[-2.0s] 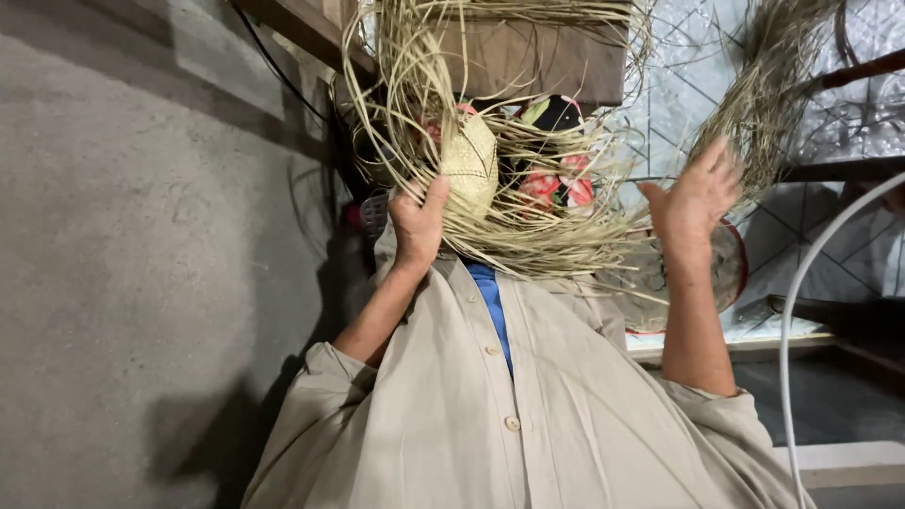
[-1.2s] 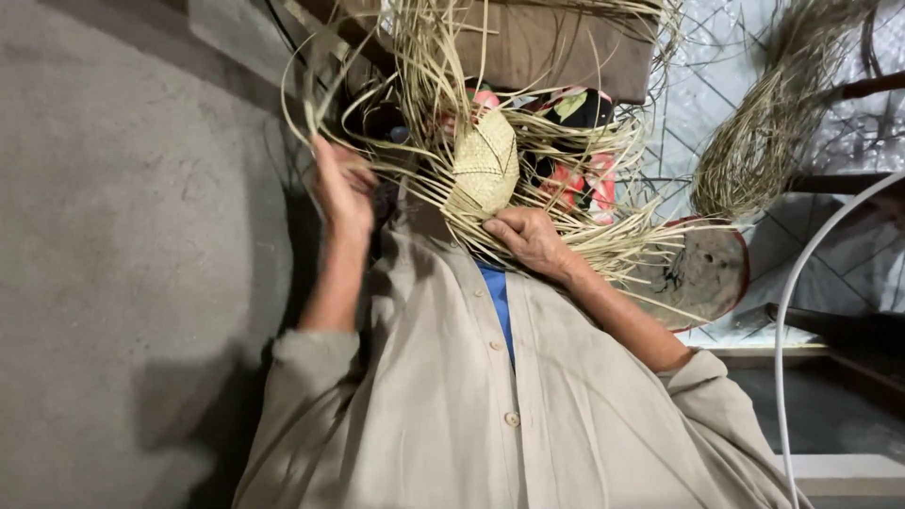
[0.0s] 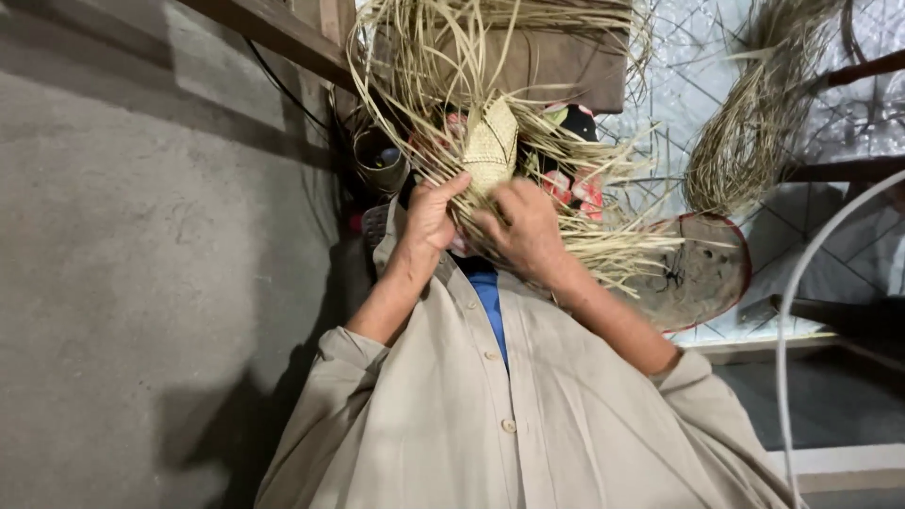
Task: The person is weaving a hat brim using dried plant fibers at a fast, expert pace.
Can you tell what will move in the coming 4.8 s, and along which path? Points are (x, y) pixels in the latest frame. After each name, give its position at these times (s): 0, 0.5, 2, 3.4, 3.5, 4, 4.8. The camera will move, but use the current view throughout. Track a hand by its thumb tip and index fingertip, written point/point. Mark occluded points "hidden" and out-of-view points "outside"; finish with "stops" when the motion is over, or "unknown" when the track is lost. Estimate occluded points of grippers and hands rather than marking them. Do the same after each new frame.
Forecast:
partly woven straw hat with loose fibers: (489, 150) (484, 143) (473, 148) (474, 158) (475, 159) (471, 161) (477, 151)
left hand: (473, 171)/(464, 161) (463, 175)/(452, 170) (454, 228)/(454, 240) (440, 211)/(441, 209) (442, 211)/(443, 209) (443, 211)/(440, 212) (433, 202)/(435, 207)
right hand: (474, 211)/(486, 204) (459, 172)/(451, 162) (457, 203)/(476, 215) (452, 253)/(447, 211) (448, 256)/(450, 208) (470, 216)/(456, 154) (424, 207)/(434, 195)

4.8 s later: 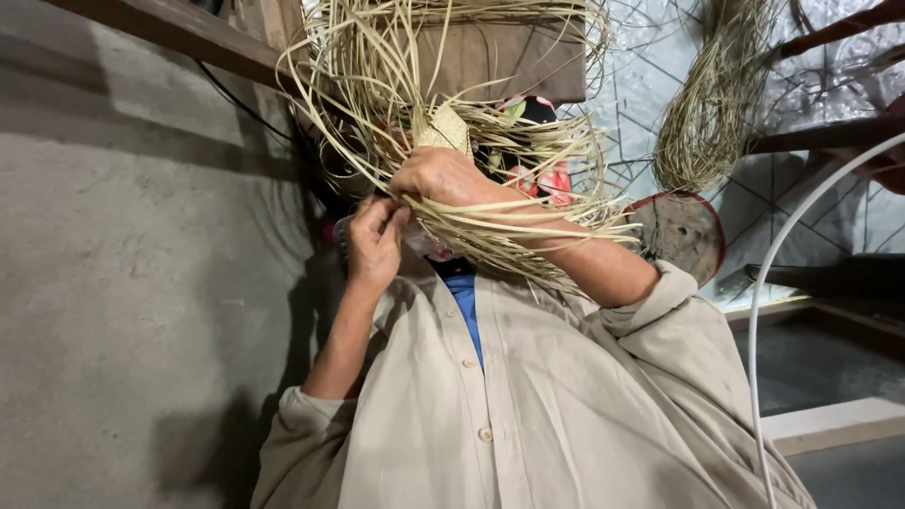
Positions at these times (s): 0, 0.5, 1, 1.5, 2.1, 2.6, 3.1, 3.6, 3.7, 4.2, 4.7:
left hand: (404, 207)/(406, 212) (409, 203)/(412, 207) (407, 203)/(406, 202) (413, 202)/(412, 200) (406, 201)/(412, 203) (414, 209)/(415, 206) (414, 202)/(416, 200) (417, 206)/(422, 205) (417, 207)/(421, 205) (420, 196)/(419, 194) (413, 202)/(418, 190)
right hand: (393, 214)/(402, 201) (406, 223)/(408, 213) (406, 201)/(406, 195) (406, 213)/(402, 205) (414, 219)/(411, 213) (397, 197)/(387, 190) (409, 206)/(409, 205) (408, 197)/(405, 189) (409, 197)/(408, 192) (419, 217)/(419, 196) (413, 203)/(419, 200)

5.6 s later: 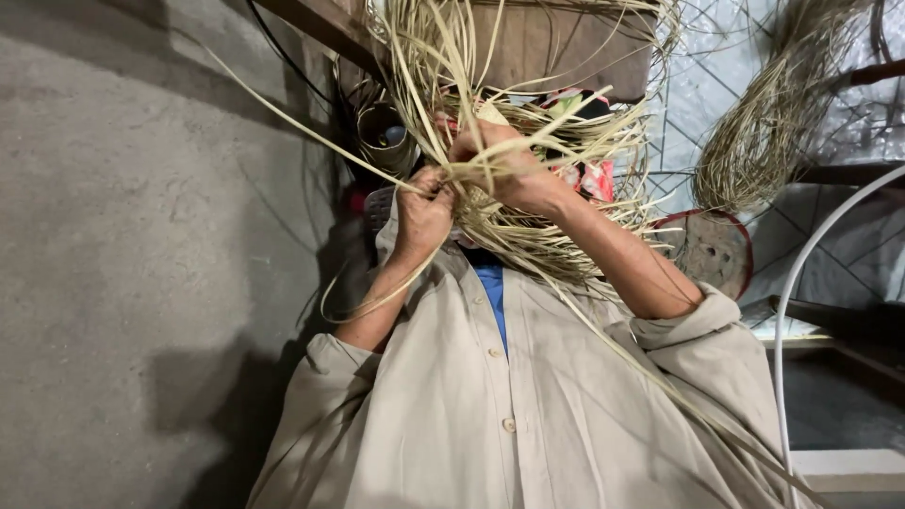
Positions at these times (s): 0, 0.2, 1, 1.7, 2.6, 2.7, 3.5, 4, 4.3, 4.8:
partly woven straw hat with loose fibers: (482, 147) (478, 148) (477, 147) (474, 154) (475, 155) (476, 154) (471, 149) (474, 151) (470, 164) (472, 157)
left hand: (458, 180)/(461, 182) (447, 175)/(447, 176) (449, 163)/(449, 177) (436, 174)/(438, 191) (446, 162)/(438, 158) (448, 165)/(443, 151) (447, 169)/(428, 164) (446, 174)/(432, 175) (445, 173)/(438, 169) (447, 174)/(443, 169)
right hand: (470, 180)/(451, 176) (480, 218)/(480, 209) (514, 188)/(513, 173) (468, 220)/(489, 208) (493, 203)/(508, 221) (478, 218)/(487, 225) (441, 176)/(438, 172) (450, 174)/(436, 173) (442, 178)/(439, 174) (438, 171)/(434, 165)

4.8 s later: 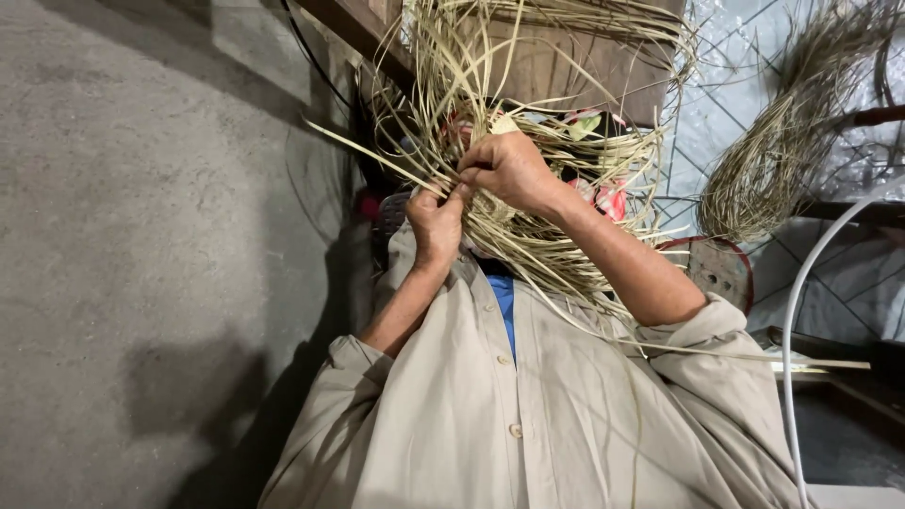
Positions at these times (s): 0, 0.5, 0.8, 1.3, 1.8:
left hand: (468, 182)/(464, 177) (469, 174)/(467, 173) (455, 183)/(455, 189) (469, 219)/(464, 218) (443, 196)/(433, 235)
right hand: (461, 178)/(457, 171) (459, 195)/(462, 190) (387, 318)/(361, 297) (482, 215)/(501, 223) (480, 220)/(505, 236)

